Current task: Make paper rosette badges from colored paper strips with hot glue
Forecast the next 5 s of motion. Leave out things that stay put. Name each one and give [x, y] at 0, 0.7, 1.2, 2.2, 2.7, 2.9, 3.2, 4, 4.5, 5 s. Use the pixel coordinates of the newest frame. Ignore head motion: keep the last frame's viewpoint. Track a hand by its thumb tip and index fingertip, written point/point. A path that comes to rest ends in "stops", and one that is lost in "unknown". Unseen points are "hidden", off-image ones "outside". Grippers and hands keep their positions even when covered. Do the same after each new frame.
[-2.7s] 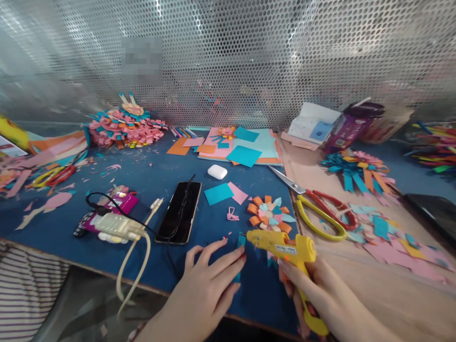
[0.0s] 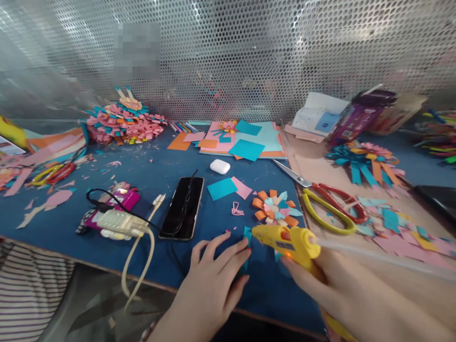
yellow hot glue gun: [294, 244] [266, 224] [277, 224] [202, 105] [136, 146] [140, 154] [146, 167] stops
teal paper strip with notched end: [247, 249] [247, 249] [247, 249] [247, 249] [247, 249] [247, 249] [239, 256] [252, 224] [243, 195] [241, 186]
left hand: [240, 271]/[252, 253] [254, 280]/[253, 257] [254, 279]/[251, 258] [206, 149]/[211, 164] [153, 150]/[152, 151] unknown
right hand: [276, 258]/[293, 282] [267, 236]/[296, 249] [276, 238]/[312, 263] unknown

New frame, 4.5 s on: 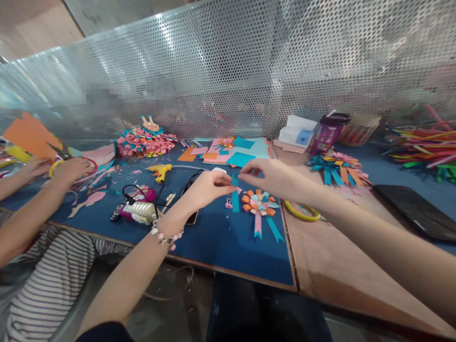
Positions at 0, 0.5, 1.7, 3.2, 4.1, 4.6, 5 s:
teal paper strip with notched end: [235, 193] [235, 186] [229, 214] [215, 197] [194, 193] [202, 198] [203, 199]
left hand: [237, 190]/[234, 187] [236, 183]/[233, 180] [226, 209]/[225, 205] [219, 200]/[217, 200] [193, 187]/[190, 189] [200, 193]/[197, 192] [198, 194]/[196, 191]
right hand: [241, 178]/[242, 182] [263, 189]/[261, 195] [263, 207]/[258, 208] [234, 222]/[234, 223] [235, 217]/[233, 221] [226, 237]/[223, 199] [224, 226]/[210, 184]

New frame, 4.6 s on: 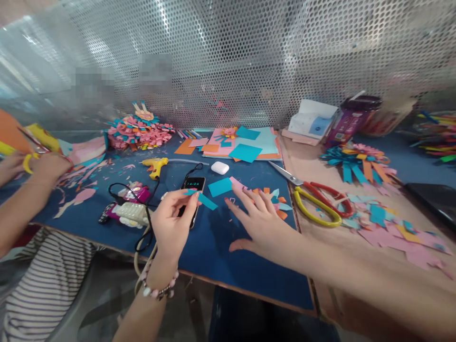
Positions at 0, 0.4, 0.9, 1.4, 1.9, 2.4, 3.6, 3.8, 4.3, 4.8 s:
right hand: [229, 245]/[226, 200] [227, 232]/[210, 182] [235, 231]/[212, 183] [229, 242]/[221, 200] [230, 238]/[221, 195] [228, 235]/[218, 195] [233, 225]/[240, 232] [233, 223]/[238, 228] [235, 229]/[235, 231] [234, 242]/[232, 235]

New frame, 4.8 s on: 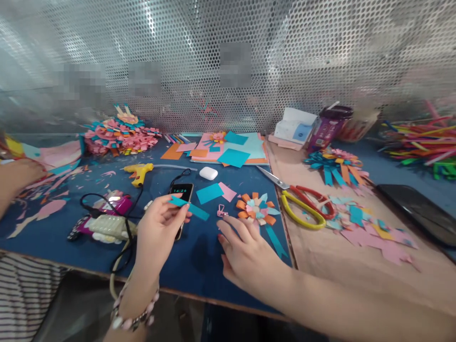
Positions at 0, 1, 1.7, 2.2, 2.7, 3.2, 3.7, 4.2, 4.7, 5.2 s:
yellow hot glue gun: [140, 172] [140, 172] [140, 172] [139, 154] [138, 134] [270, 163] [297, 217] [257, 240] stops
teal paper strip with notched end: [190, 207] [215, 204] [230, 181] [225, 264] [223, 259] stops
left hand: [190, 206]/[182, 196] [212, 209]/[205, 208] [198, 183]/[199, 176] unknown
right hand: [224, 252]/[222, 244] [221, 209]/[222, 210] [238, 180]/[235, 186] [224, 250]/[236, 265] [211, 231]/[215, 220] [232, 185]/[220, 190] [268, 246]/[264, 239] [248, 251]/[253, 263] [249, 254]/[261, 272] [245, 253]/[259, 274]

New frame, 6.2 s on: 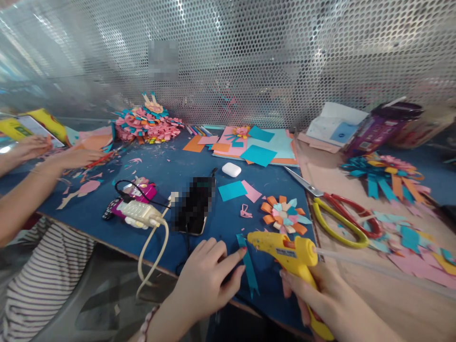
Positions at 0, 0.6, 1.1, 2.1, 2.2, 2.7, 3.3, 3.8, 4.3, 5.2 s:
yellow hot glue gun: [291, 253] [290, 254] [282, 253] [263, 236] [256, 230] [257, 233] [274, 241] [276, 227] [285, 224] [251, 133]
left hand: [238, 266]/[246, 249] [238, 266]/[246, 248] [237, 264]/[243, 246] [244, 268]/[244, 248] [243, 267]/[243, 247] [243, 270]/[241, 254] [241, 271]/[239, 251] [241, 273]/[238, 252] [236, 290]/[236, 259] [228, 152]/[229, 146]
right hand: [278, 264]/[290, 290] [278, 270]/[292, 289] [274, 271]/[281, 291] [262, 256]/[297, 279] [263, 251]/[296, 268] [258, 252]/[294, 275] [268, 257]/[287, 275] [268, 246]/[286, 259] [276, 232]/[294, 257] [243, 136]/[235, 146]

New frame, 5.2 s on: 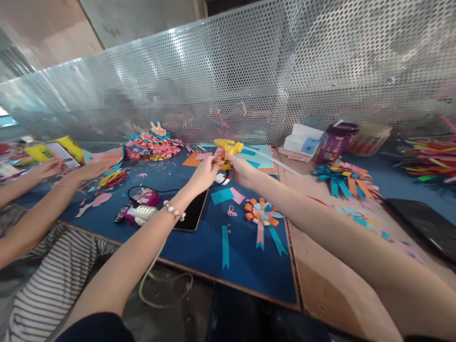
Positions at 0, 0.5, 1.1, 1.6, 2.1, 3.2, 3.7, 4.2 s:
yellow hot glue gun: [229, 149] [189, 145] [176, 163] [165, 178] stops
teal paper strip with notched end: [225, 247] [225, 247] [225, 247] [228, 247] hidden [221, 260] [205, 258] [232, 267]
left hand: [216, 164]/[218, 159] [192, 158]/[193, 156] [193, 174]/[193, 176] [219, 281]/[233, 268] [205, 249]/[216, 240] [206, 295]/[220, 282] [193, 283]/[204, 272] [216, 298]/[229, 284]
right hand: [226, 152]/[221, 159] [227, 169]/[226, 175] [261, 206]/[265, 201] [262, 209]/[264, 208] [266, 203]/[267, 204] [228, 249]/[230, 250] [242, 221]/[245, 227] [227, 214]/[226, 217]

